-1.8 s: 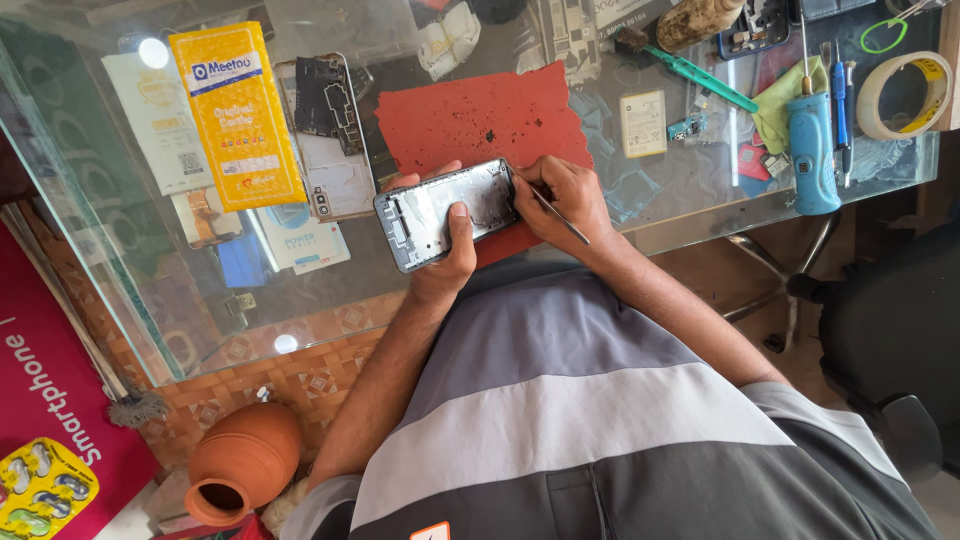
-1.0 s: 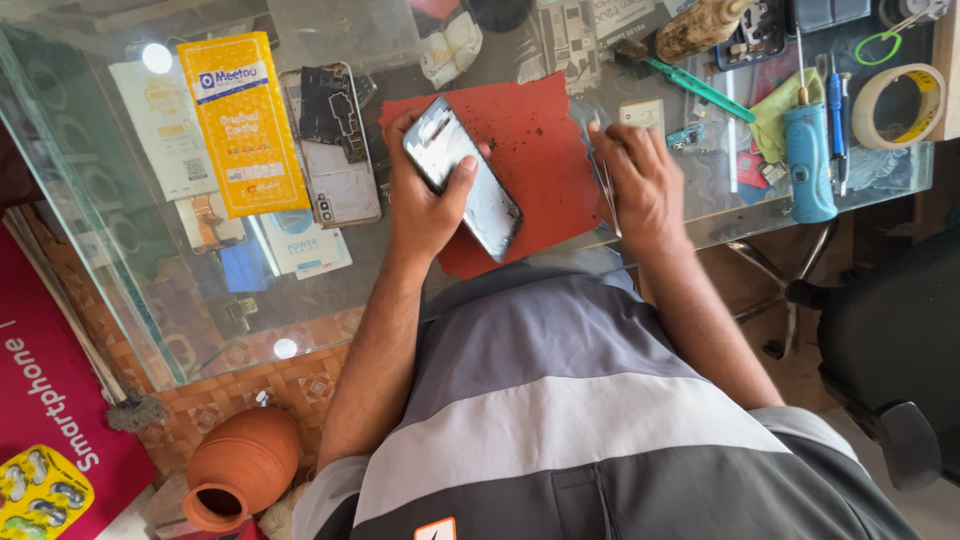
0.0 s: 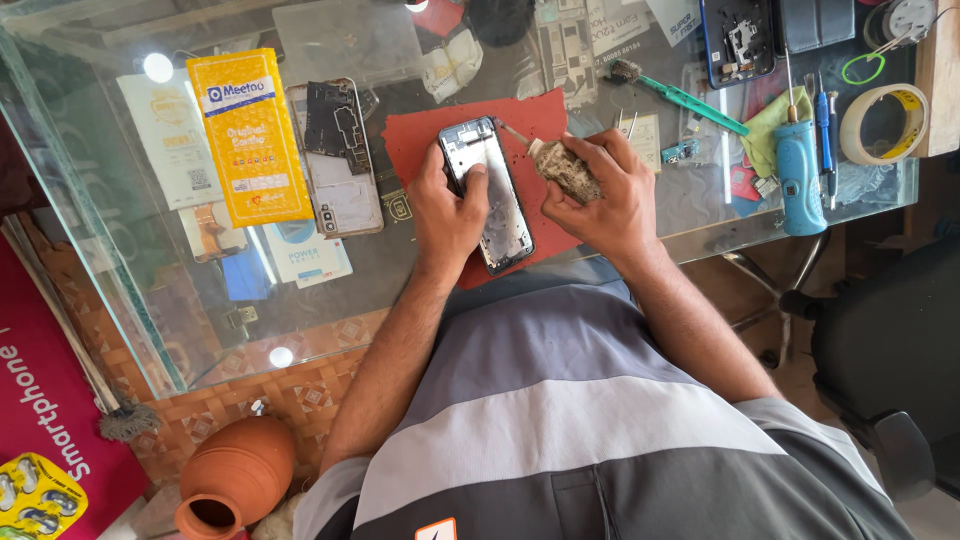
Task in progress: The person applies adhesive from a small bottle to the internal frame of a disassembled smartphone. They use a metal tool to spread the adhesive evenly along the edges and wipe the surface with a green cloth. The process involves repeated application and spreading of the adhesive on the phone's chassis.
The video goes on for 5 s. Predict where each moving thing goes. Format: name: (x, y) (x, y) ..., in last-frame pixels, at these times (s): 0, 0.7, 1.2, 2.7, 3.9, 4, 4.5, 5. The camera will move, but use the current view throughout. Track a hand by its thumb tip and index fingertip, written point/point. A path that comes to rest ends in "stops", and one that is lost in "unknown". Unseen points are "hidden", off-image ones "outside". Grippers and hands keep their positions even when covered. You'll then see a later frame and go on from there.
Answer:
small crusty beige adhesive bottle: (562, 170) (565, 177) (595, 272) (709, 29) (681, 36) stops
green-handled brush: (686, 100) (686, 100) (686, 100) (686, 100) (523, 177) (530, 206) (533, 208) (548, 285)
right hand: (555, 186)/(564, 136) (558, 194)/(568, 146) (587, 287)/(593, 242) (693, 33)/outside (558, 198)/(530, 145) (574, 235)/(540, 178) (549, 228)/(537, 160) (585, 309)/(553, 246)

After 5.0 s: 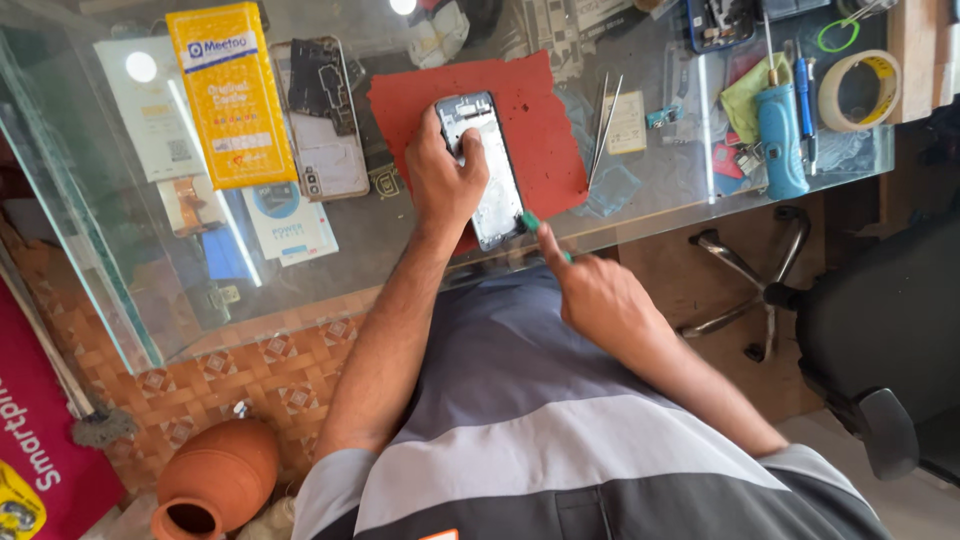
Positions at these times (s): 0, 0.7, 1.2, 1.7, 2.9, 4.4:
disassembled smartphone frame: (482, 171) (477, 169) (447, 152) (447, 168) (459, 142) (486, 174)
green-handled brush: (546, 237) (537, 210) (539, 154) (535, 188) (548, 181) (468, 110)
left hand: (471, 130)/(460, 105) (464, 130)/(456, 106) (446, 145)/(390, 138) (443, 154)/(396, 155) (452, 111)/(417, 80) (479, 140)/(464, 118)
right hand: (575, 283)/(543, 219) (564, 256)/(541, 196) (552, 207)/(536, 147) (554, 231)/(532, 170) (569, 231)/(532, 172) (523, 168)/(486, 104)

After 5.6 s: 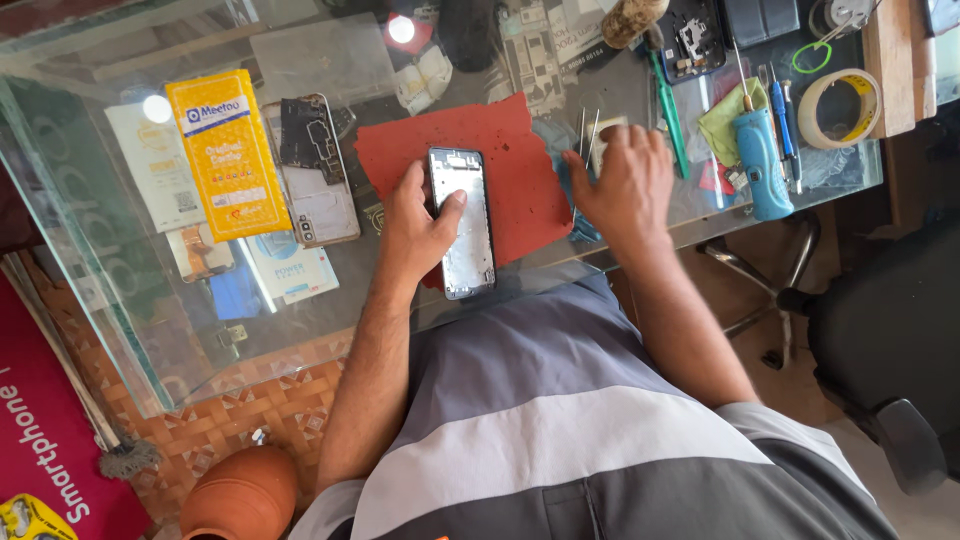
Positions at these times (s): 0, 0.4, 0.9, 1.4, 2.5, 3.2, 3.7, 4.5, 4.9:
disassembled smartphone frame: (462, 222) (476, 216) (426, 209) (432, 210) (437, 208) (441, 209) (451, 219) (456, 218) (460, 216)
metal tweezers: (585, 147) (522, 156) (490, 183) (504, 162) (491, 160) (496, 176) (550, 185) (467, 165) (470, 145)
left hand: (460, 194)/(448, 171) (476, 207)/(457, 153) (467, 268)/(378, 179) (467, 234)/(380, 162) (468, 234)/(411, 168) (474, 230)/(419, 167) (484, 252)/(431, 196) (455, 206)/(412, 146) (457, 202)/(421, 139)
right hand: (577, 151)/(603, 140) (514, 173)/(525, 142) (486, 199)/(495, 184) (514, 177)/(491, 159) (505, 176)/(490, 164) (516, 200)/(504, 193) (550, 198)/(534, 180) (499, 189)/(470, 155) (490, 174)/(471, 144)

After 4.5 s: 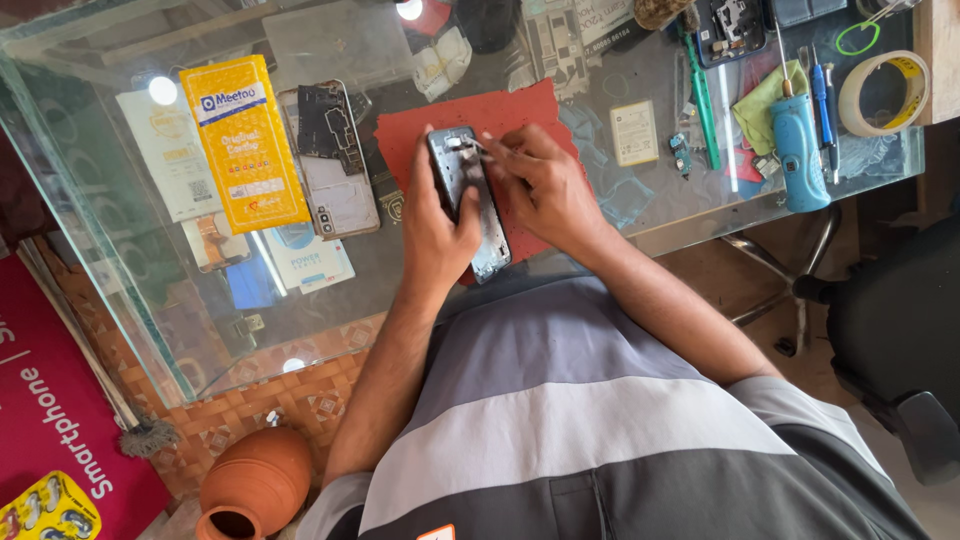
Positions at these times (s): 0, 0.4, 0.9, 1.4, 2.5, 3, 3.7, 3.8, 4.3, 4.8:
metal tweezers: (483, 148) (485, 129) (483, 133) (483, 130) (486, 137) (483, 125) (485, 136) (486, 137) (484, 136) (490, 154)
right hand: (515, 172)/(485, 138) (506, 156)/(487, 125) (504, 165)/(478, 129) (500, 161)/(487, 122) (510, 157)/(488, 136) (508, 146)/(484, 129) (511, 145)/(489, 137) (511, 146)/(489, 138) (506, 152)/(483, 137) (515, 167)/(493, 158)

